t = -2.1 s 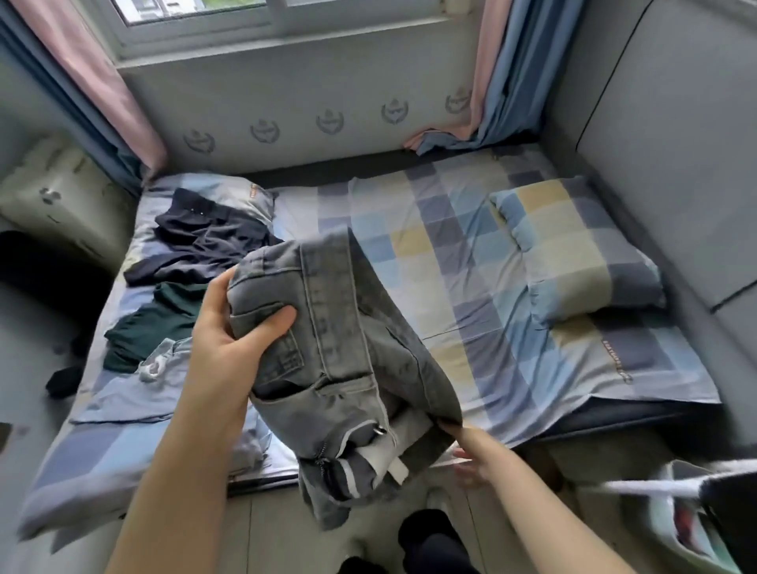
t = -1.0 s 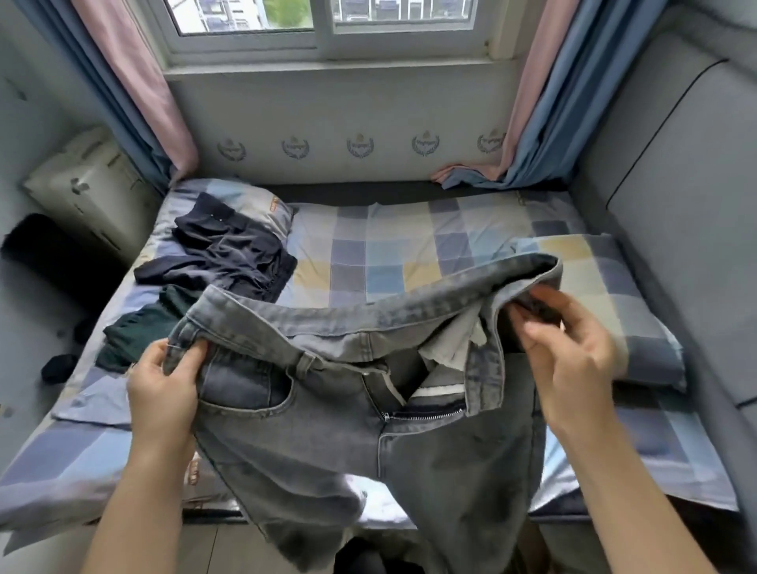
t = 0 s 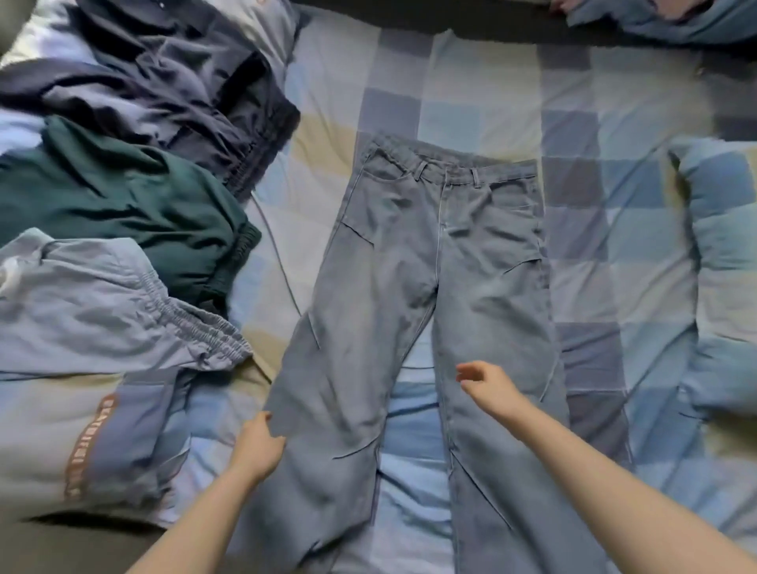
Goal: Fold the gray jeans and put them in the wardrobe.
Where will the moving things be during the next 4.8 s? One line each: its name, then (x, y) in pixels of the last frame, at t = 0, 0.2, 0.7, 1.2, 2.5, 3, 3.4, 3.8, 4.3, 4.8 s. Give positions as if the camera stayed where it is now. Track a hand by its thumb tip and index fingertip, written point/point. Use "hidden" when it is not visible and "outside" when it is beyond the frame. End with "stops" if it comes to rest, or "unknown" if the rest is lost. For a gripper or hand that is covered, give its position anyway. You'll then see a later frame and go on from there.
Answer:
gray jeans: (432, 325) (427, 322) (419, 325) (406, 349) (424, 333) (405, 351) (379, 346) (365, 335) (371, 316) (373, 312)
left hand: (286, 443)/(269, 423) (269, 440)/(247, 422) (220, 435)/(231, 439) (230, 502)/(238, 507) (453, 519)/(444, 520) (487, 404)/(463, 394) (421, 383)/(413, 390) (310, 369)/(299, 380) (312, 298)/(305, 303) (355, 219)/(349, 231)
right hand: (466, 386)/(459, 374) (414, 378)/(411, 381) (367, 380)/(362, 384) (327, 536)/(324, 528) (579, 500)/(592, 512) (466, 510)/(441, 481) (452, 275)/(417, 250) (406, 221)/(397, 210) (393, 198)/(385, 172) (422, 166)/(436, 177)

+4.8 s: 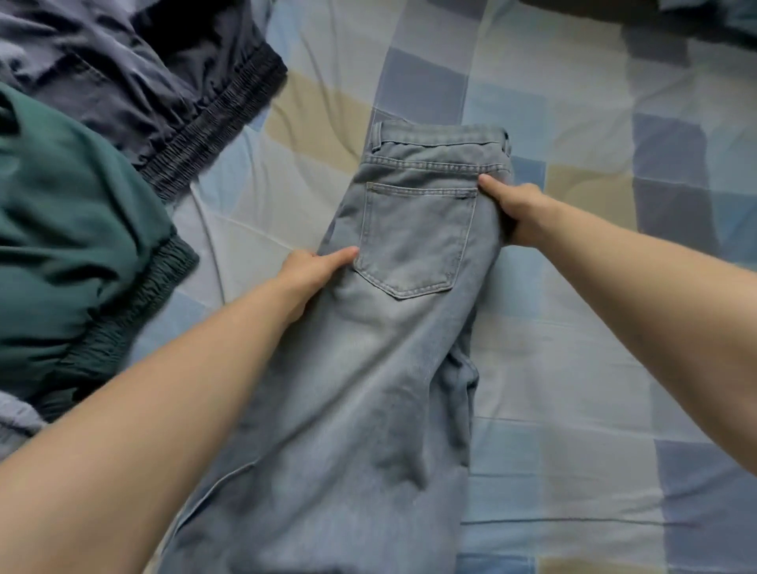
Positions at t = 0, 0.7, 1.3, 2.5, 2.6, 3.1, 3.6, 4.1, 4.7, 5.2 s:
gray jeans: (367, 379) (363, 373) (366, 412) (346, 507) (341, 513) outside outside outside outside outside
left hand: (358, 252)/(345, 270) (326, 280)/(324, 303) (307, 368)/(292, 372) outside outside outside outside outside outside outside
right hand: (471, 177)/(485, 195) (472, 336)/(477, 354) (487, 409)/(488, 418) outside outside unknown

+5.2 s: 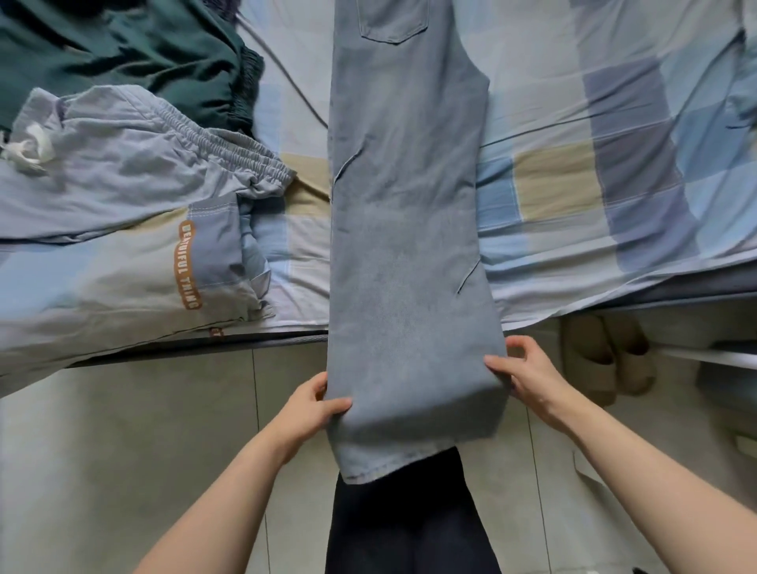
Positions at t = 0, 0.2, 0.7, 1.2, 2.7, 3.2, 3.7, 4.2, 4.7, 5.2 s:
gray jeans: (408, 207) (412, 212) (410, 192) (407, 122) (417, 181) (429, 154) (411, 114) (408, 127) (409, 129) (416, 165)
left hand: (352, 405)/(354, 381) (361, 410)/(356, 389) (350, 403)/(363, 364) (325, 183)/(329, 183) (357, 368)/(354, 379) (351, 312)/(346, 323) (333, 123)/(336, 128) (361, 204)/(347, 201) (365, 217)/(368, 219) (372, 279)/(370, 287)
right hand: (480, 362)/(494, 348) (481, 402)/(472, 390) (485, 363)/(483, 342) (512, 186)/(502, 191) (506, 360)/(510, 337) (529, 324)/(511, 314) (534, 105)/(520, 112) (464, 203)/(473, 215) (455, 208)/(455, 208) (477, 267)/(475, 280)

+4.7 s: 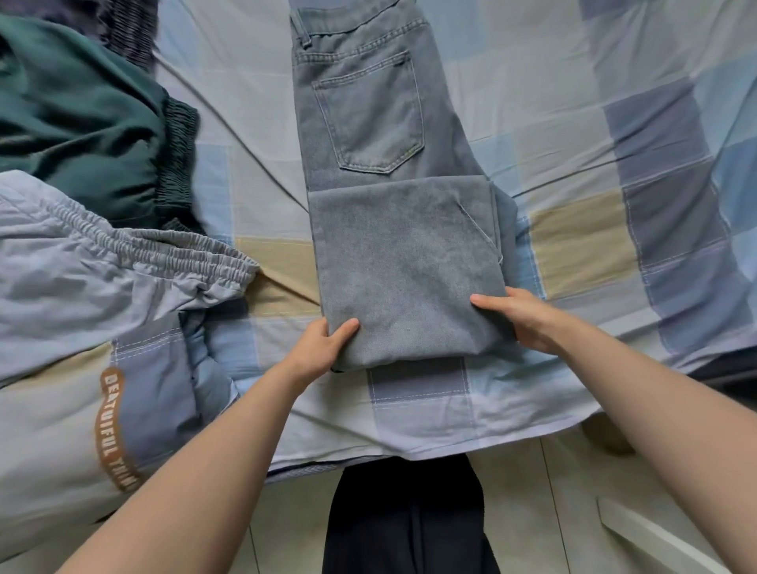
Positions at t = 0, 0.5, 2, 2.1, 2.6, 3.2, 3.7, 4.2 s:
gray jeans: (400, 199) (411, 240) (400, 228) (398, 221) (397, 234) (396, 231) (395, 230) (367, 135)
left hand: (355, 321)/(357, 316) (372, 403)/(370, 415) (478, 254)/(464, 238) (465, 244)/(445, 239) (355, 274)/(333, 274) (333, 296)/(363, 280) (362, 262)/(374, 262) (309, 200)/(311, 209)
right hand: (468, 300)/(465, 294) (500, 370)/(497, 380) (456, 204)/(461, 246) (466, 202)/(456, 252) (467, 257)/(476, 250) (463, 254)/(429, 272) (472, 243)/(446, 247) (454, 146)/(461, 160)

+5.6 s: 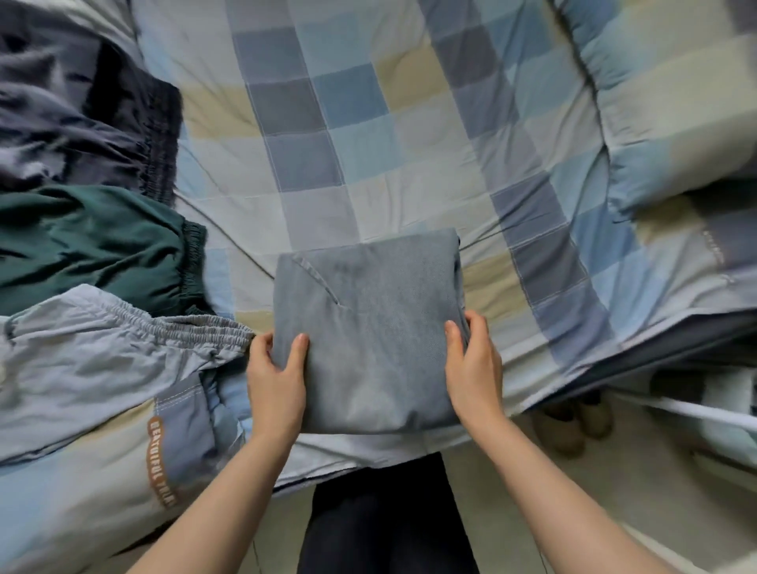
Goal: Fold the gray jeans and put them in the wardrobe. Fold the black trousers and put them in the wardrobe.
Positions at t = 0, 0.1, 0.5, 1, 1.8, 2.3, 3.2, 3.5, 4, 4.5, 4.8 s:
gray jeans: (369, 334) (388, 362) outside hidden hidden hidden outside outside outside hidden hidden
left hand: (302, 334)/(290, 331) (308, 348)/(281, 322) (430, 505)/(409, 417) outside unknown
right hand: (453, 321)/(463, 308) (486, 351)/(495, 335) outside outside unknown

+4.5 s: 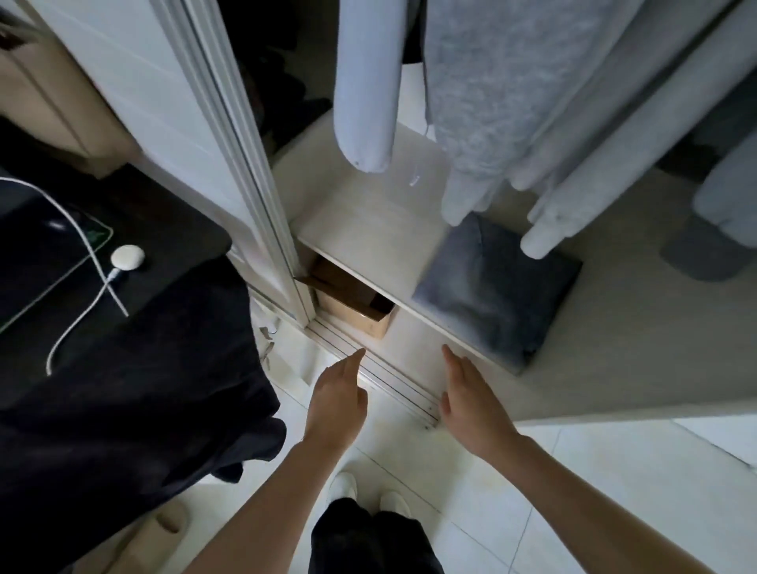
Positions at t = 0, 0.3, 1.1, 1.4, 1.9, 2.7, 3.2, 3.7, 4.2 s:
black trousers: (136, 408) (136, 408) (53, 459) (83, 441) outside outside hidden hidden hidden
left hand: (355, 386)/(361, 348) (269, 470)/(270, 421) outside outside outside unknown
right hand: (436, 392)/(445, 342) (380, 432)/(378, 381) (55, 315)/(107, 295) (141, 302)/(189, 292) (123, 270)/(134, 283) (158, 481)/(114, 535) outside unknown

